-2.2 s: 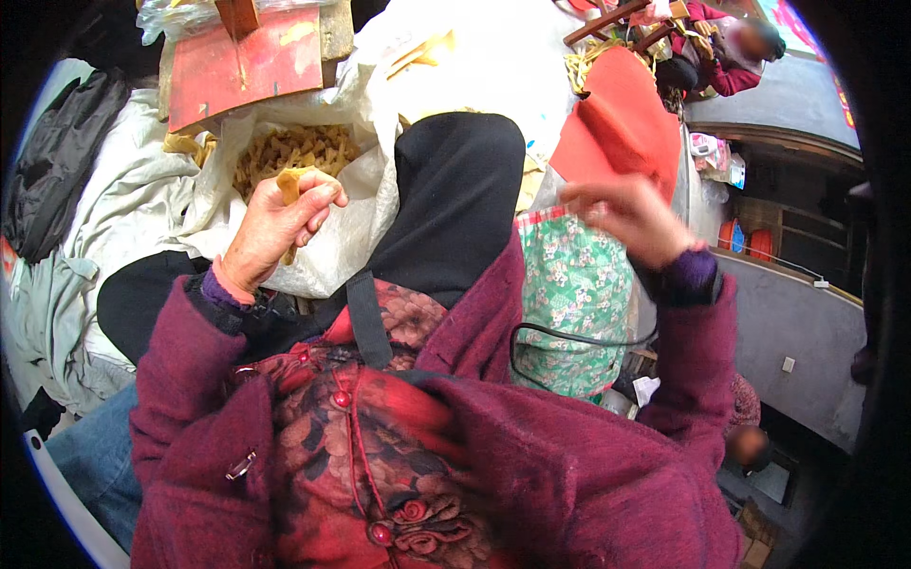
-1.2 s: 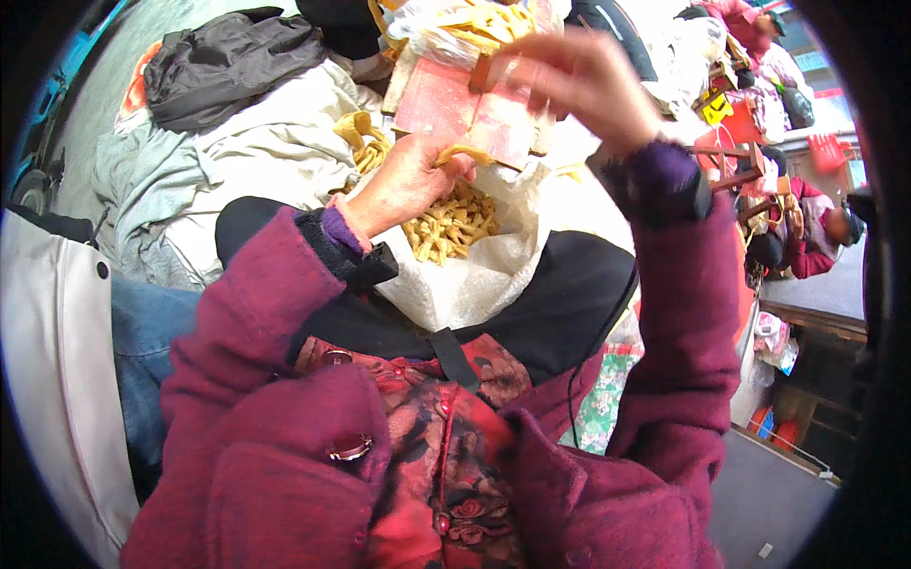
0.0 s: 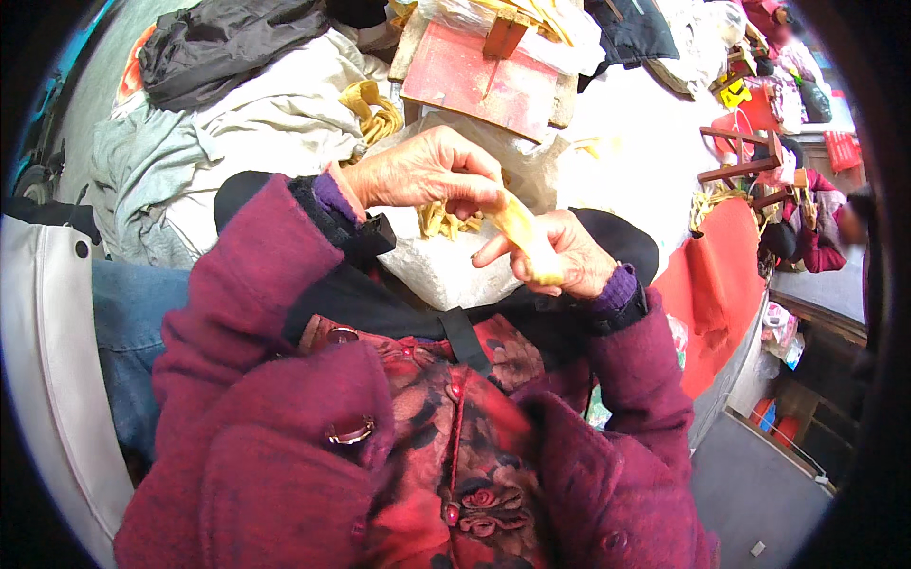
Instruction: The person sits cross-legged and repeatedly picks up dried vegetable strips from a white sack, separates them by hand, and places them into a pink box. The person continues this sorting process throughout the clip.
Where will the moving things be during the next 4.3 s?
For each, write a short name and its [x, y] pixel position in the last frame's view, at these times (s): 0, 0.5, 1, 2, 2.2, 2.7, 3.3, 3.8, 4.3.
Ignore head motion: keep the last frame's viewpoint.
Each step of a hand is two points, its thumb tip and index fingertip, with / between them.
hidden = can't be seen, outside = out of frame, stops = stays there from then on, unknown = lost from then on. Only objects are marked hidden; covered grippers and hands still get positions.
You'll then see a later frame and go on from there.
short yellow dried strip: [524, 232] [503, 221] [503, 185] [507, 197] [528, 198] [488, 211] [507, 158] [465, 63] [501, 159]
left hand: [501, 196]/[489, 214] [509, 234]/[514, 250] [481, 174]/[491, 182] [485, 205]/[491, 224] [494, 211]/[494, 226] [479, 197]/[489, 233] [487, 165]/[487, 186] [459, 65]/[451, 73] [496, 171]/[498, 173]
right hand: [511, 278]/[484, 266] [482, 232]/[473, 203] [499, 185]/[501, 161] [529, 190]/[521, 174] [495, 206]/[494, 200] [547, 189]/[539, 194] [541, 148]/[541, 153] [514, 75]/[513, 80] [517, 166]/[508, 153]

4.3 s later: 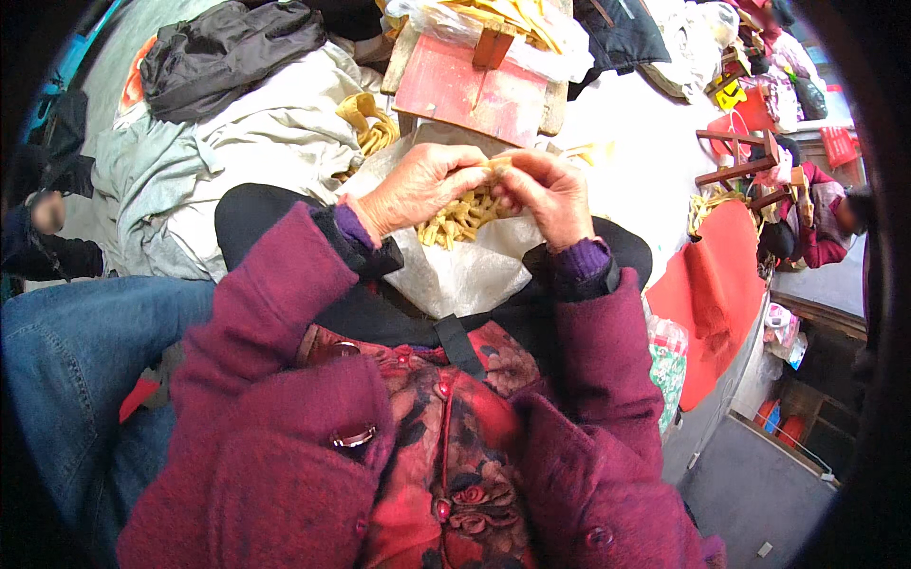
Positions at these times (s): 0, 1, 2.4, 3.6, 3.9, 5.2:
short yellow dried strip: [491, 168] [490, 223] [482, 194] [493, 215] [492, 207] [486, 82]
left hand: [486, 180]/[489, 182] [473, 206]/[474, 230] [473, 193]/[480, 216] [468, 221]/[469, 245] [466, 220]/[468, 243] [467, 74]/[467, 73]
right hand: [507, 174]/[498, 162] [470, 217]/[460, 226] [480, 211]/[490, 214] [517, 194]/[508, 190] [474, 220]/[473, 212] [503, 81]/[505, 80]

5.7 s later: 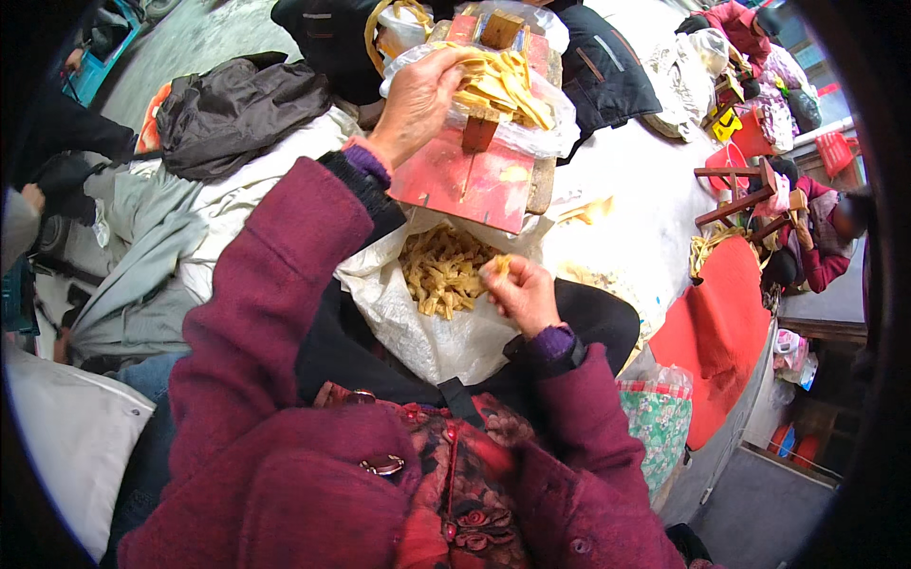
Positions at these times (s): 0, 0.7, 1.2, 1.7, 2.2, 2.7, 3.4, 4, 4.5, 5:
long yellow dried strip: [368, 210] [368, 210] [370, 180] [359, 172] [292, 188] [241, 309] [412, 306] [361, 287] [433, 312] [441, 328]
left hand: [466, 73]/[475, 60] [339, 159]/[346, 167] [366, 182]/[351, 179] [348, 176]/[349, 177] [346, 145]/[377, 139] [193, 115]/[207, 102] [393, 282]/[400, 231] [273, 205]/[277, 199] [439, 314]/[444, 305] [441, 308]/[426, 306]
right hand: [485, 267]/[485, 272] [464, 298]/[464, 289] [469, 306]/[467, 299] [467, 302]/[464, 297] [368, 287]/[366, 230] [458, 335]/[465, 340] [460, 310]/[471, 321] [486, 326]/[479, 336] [472, 313]/[469, 298] [468, 328]/[474, 330]

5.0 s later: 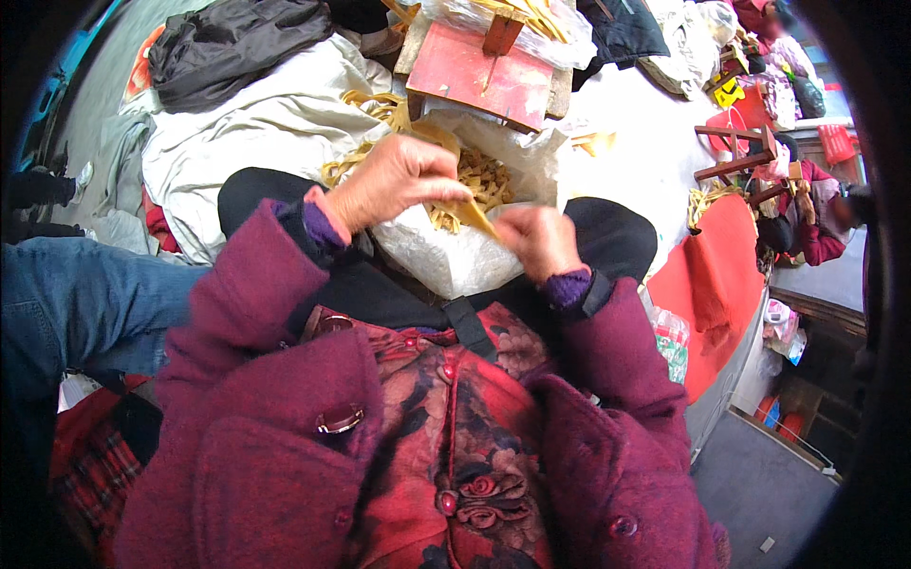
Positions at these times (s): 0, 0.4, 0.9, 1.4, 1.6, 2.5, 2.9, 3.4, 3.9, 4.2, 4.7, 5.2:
long yellow dried strip: [467, 211] [486, 222] [488, 193] [479, 193] [469, 193] [489, 207] [494, 88] [487, 138] [500, 202] [493, 210] [483, 210] [489, 183]
left hand: [462, 198]/[444, 198] [489, 230]/[492, 250] [474, 188]/[485, 199] [483, 204]/[476, 210] [473, 190]/[471, 199] [469, 213]/[470, 225] [471, 93]/[467, 102] [484, 138]/[487, 141] [489, 206]/[493, 194] [484, 210]/[479, 200] [501, 215]/[509, 223] [472, 170]/[481, 186]
right hand: [486, 227]/[491, 232] [467, 227]/[460, 213] [483, 206]/[486, 182] [483, 206]/[483, 199] [482, 204]/[485, 200] [511, 203]/[507, 202] [528, 96]/[524, 101] [507, 146]/[508, 133] [519, 177]/[511, 172] [499, 212]/[496, 224] [475, 215]/[466, 200] [486, 195]/[487, 181]

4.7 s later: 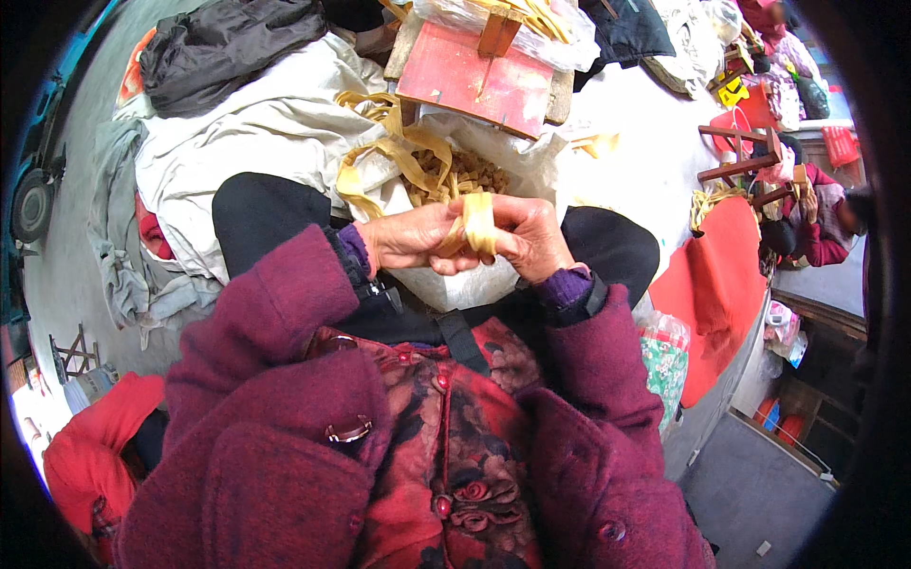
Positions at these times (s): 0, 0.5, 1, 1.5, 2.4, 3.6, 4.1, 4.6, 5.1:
long yellow dried strip: [477, 223] [483, 194] [476, 194] [495, 198] [492, 63] [489, 223] [490, 223] [493, 196] [481, 199]
left hand: [495, 231]/[504, 237] [466, 181]/[476, 196] [476, 202]/[472, 191] [473, 204]/[480, 221] [467, 65]/[464, 75] [461, 225]/[462, 226] [494, 227]/[498, 242] [473, 184]/[482, 197] [483, 201]/[481, 199]
right hand: [467, 230]/[459, 212] [481, 207]/[482, 190] [478, 210]/[481, 201] [524, 180]/[519, 172] [516, 71]/[515, 79] [530, 212]/[534, 213] [472, 225]/[465, 206] [491, 204]/[494, 184] [483, 212]/[485, 202]

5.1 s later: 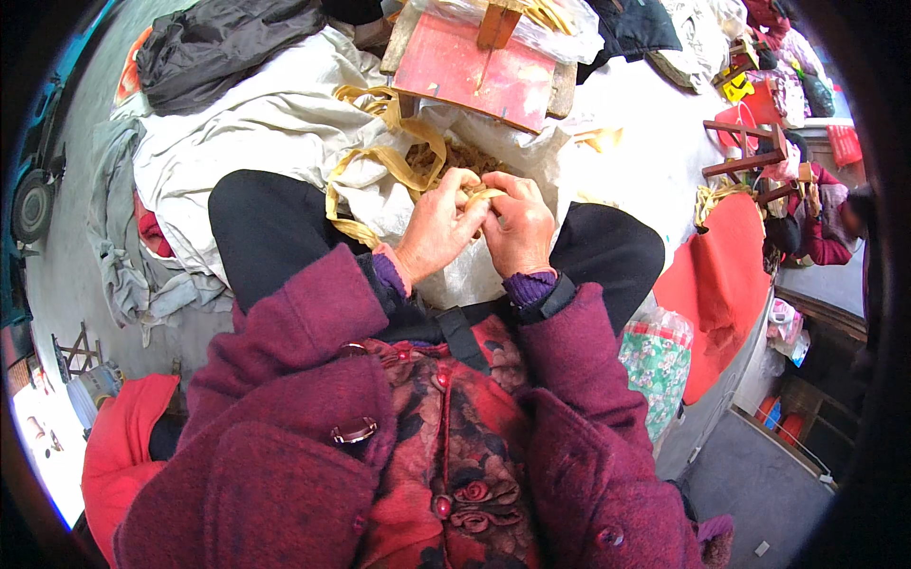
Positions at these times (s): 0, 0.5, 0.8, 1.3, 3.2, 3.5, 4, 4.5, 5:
long yellow dried strip: [481, 195] [498, 195] [480, 208] [489, 59] [494, 198] [488, 203] [474, 202] [497, 201] [485, 209]
left hand: [483, 197]/[481, 195] [476, 200]/[479, 221] [471, 205]/[466, 229] [468, 69]/[465, 76] [481, 197]/[491, 209] [480, 200]/[479, 212] [470, 183]/[479, 196] [466, 202]/[467, 226] [471, 213]/[467, 219]
right hand: [483, 208]/[485, 198] [531, 177]/[524, 170] [494, 196]/[491, 196] [521, 69]/[520, 75] [484, 213]/[489, 196] [480, 210]/[483, 205] [489, 200]/[493, 192] [468, 207]/[467, 195] [497, 198]/[497, 202]

